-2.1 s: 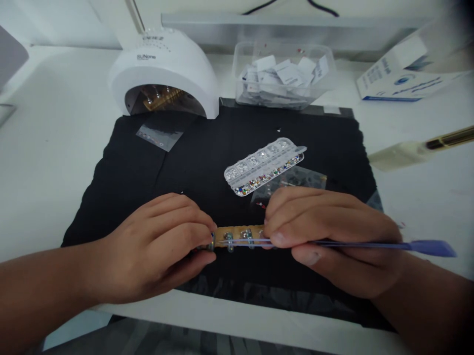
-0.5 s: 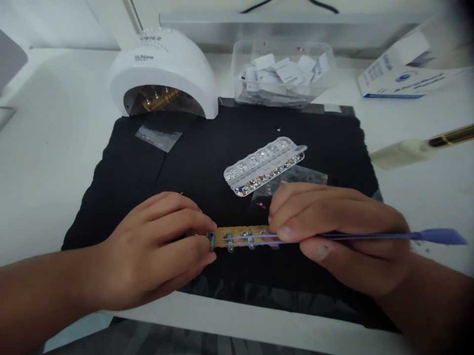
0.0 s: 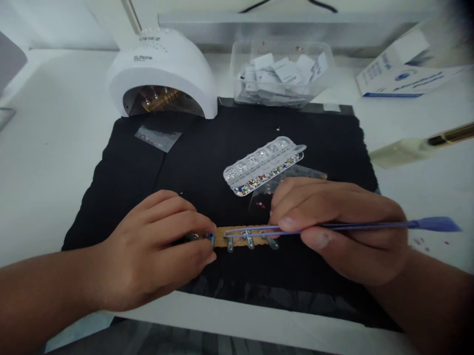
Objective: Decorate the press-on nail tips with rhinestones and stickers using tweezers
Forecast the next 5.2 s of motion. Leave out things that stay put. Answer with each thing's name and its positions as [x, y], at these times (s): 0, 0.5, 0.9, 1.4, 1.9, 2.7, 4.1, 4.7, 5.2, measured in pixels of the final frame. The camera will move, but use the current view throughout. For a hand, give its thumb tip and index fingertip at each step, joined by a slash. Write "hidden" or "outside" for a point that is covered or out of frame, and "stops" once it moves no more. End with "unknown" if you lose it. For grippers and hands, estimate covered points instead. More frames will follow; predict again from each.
purple tweezers: [337, 227] [337, 223] [338, 220] [338, 220] [339, 219] [340, 213] [354, 196] [316, 195] [313, 199]
clear rhinestone case: [264, 167] [264, 167] [264, 167] [264, 167] [264, 167] [264, 167] [271, 160] [266, 159] [267, 160]
left hand: [207, 251]/[208, 251] [207, 250]/[208, 252] [206, 251]/[207, 251] [208, 250]/[212, 247] [206, 252]/[211, 247] [199, 266]/[206, 246] [236, 174]/[240, 174] [235, 176]/[237, 179] [235, 176]/[237, 179]
right hand: [294, 233]/[282, 237] [297, 228]/[283, 231] [298, 224]/[285, 230] [298, 224]/[286, 227] [302, 225]/[286, 224] [305, 218]/[289, 217] [310, 196]/[307, 196] [291, 196]/[278, 190] [287, 200]/[274, 197]

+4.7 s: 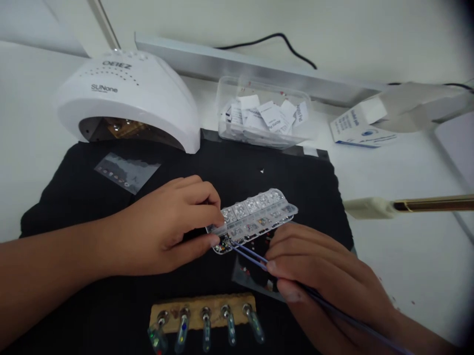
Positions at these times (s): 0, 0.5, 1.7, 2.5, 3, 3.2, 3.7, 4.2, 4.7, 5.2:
purple tweezers: [307, 292] [303, 294] [297, 295] [315, 339] hidden hidden outside outside stops
clear rhinestone case: [251, 221] [252, 222] [252, 221] [250, 224] [252, 231] stops
left hand: [216, 233]/[218, 235] [216, 233]/[218, 235] [217, 233]/[219, 236] [221, 239]/[224, 231] [124, 350]/[138, 343] outside [173, 343]/[180, 346] [171, 336]/[173, 349] [171, 338]/[178, 350] [168, 339]/[177, 352]
right hand: [278, 277]/[265, 278] [273, 280]/[260, 284] [276, 281]/[265, 286] [298, 331]/[293, 346] unknown

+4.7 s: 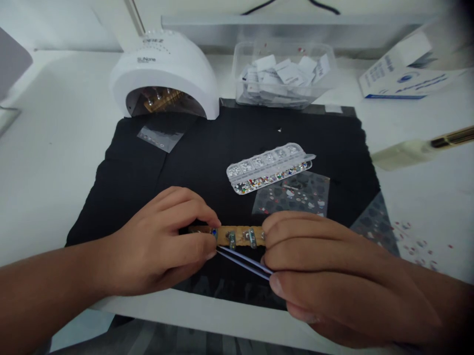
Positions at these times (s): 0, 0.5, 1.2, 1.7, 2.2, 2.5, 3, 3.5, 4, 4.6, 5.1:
purple tweezers: [267, 273] [266, 273] [368, 249] [386, 181] [378, 180] [373, 178] [373, 183] hidden hidden [357, 234] [380, 258]
left hand: [204, 244]/[210, 249] [203, 243]/[210, 250] [206, 241]/[208, 247] [205, 243]/[207, 249] [199, 249]/[201, 255] [192, 250]/[194, 247] [178, 202]/[182, 187] [175, 189]/[179, 174] [170, 184]/[171, 160] [175, 187]/[180, 185] [175, 182]/[182, 174]
right hand: [276, 294]/[275, 297] [276, 292]/[275, 298] [336, 258]/[322, 260] [376, 161]/[352, 176] [375, 159]/[352, 175] [367, 162]/[345, 175] [351, 164]/[327, 175] unknown

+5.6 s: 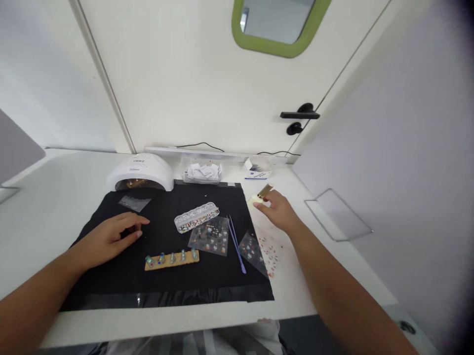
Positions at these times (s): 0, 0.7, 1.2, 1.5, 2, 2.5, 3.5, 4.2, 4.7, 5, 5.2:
cream gel polish bottle: [256, 201] [162, 216] [168, 231] [169, 230] [170, 231] [163, 221] [162, 213] stops
gold polish cap with brush: [264, 191] [183, 194] [193, 222] [193, 222] [195, 226] [217, 212] [216, 237] stops
left hand: [142, 231]/[148, 223] [172, 226]/[177, 210] [171, 242]/[170, 238] [170, 238]/[174, 232] [172, 237]/[174, 231] [166, 228]/[170, 221] [165, 221]/[167, 216] stops
right hand: [253, 199]/[254, 193] [169, 218]/[175, 211] [188, 227]/[187, 223] [186, 223]/[200, 229] [196, 224]/[193, 219] [215, 213]/[215, 208] [214, 234]/[216, 237] [213, 231]/[217, 237] [212, 227]/[218, 234] stops

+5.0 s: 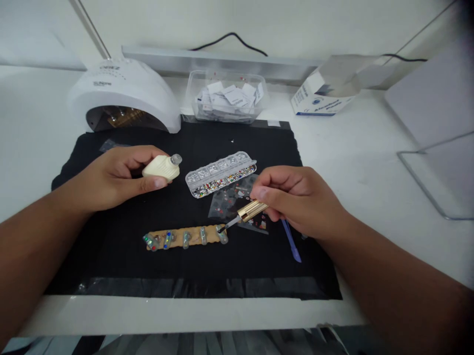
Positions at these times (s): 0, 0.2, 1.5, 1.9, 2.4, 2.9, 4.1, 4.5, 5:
cream gel polish bottle: [161, 170] [161, 169] [164, 170] [164, 171] [165, 174] [168, 180] hidden hidden hidden
gold polish cap with brush: [254, 209] [257, 208] [257, 221] [259, 215] [261, 212] [297, 182] [308, 155] stops
left hand: [168, 180]/[173, 171] [167, 180]/[173, 171] [172, 180]/[172, 172] [172, 183]/[172, 173] [174, 185]/[175, 175] [168, 191]/[175, 172] [206, 246]/[226, 240] [210, 244]/[222, 241] [209, 240]/[224, 241]
right hand: [248, 189]/[260, 205] [251, 186]/[262, 202] [251, 201]/[267, 220] [252, 194]/[265, 210] [257, 191]/[269, 208] [298, 150]/[297, 171] [320, 115]/[313, 148] [318, 117]/[313, 149] [326, 113]/[312, 149]

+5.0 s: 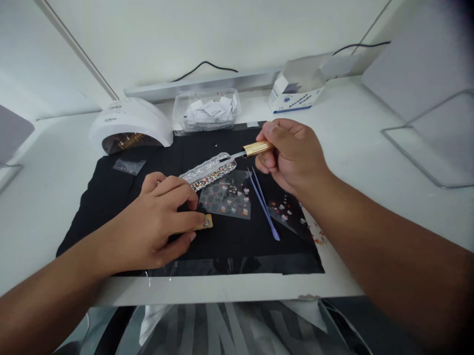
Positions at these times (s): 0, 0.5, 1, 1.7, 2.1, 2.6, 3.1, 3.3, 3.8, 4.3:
cream gel polish bottle: hidden hidden hidden [162, 184] [165, 185] [156, 206] [162, 213] [165, 214] [171, 214] [144, 192]
gold polish cap with brush: [258, 148] [258, 148] [259, 147] [249, 158] [237, 164] [228, 183] [223, 196] [216, 200] [210, 201] [235, 184]
left hand: [193, 224]/[206, 225] [191, 225]/[206, 225] [188, 225]/[203, 224] [143, 179]/[149, 165] [172, 192]/[173, 187] [162, 208]/[159, 209] [164, 214]/[155, 218] [163, 215]/[152, 219] [169, 217]/[166, 213] [152, 198]/[150, 191]
right hand: [258, 115]/[263, 142] [256, 119]/[263, 141] [257, 118]/[264, 141] [241, 135]/[250, 150] [235, 145]/[243, 157] [236, 172]/[227, 172] [226, 189]/[218, 184] [214, 194]/[212, 193] [196, 198]/[197, 203] [224, 179]/[231, 183]

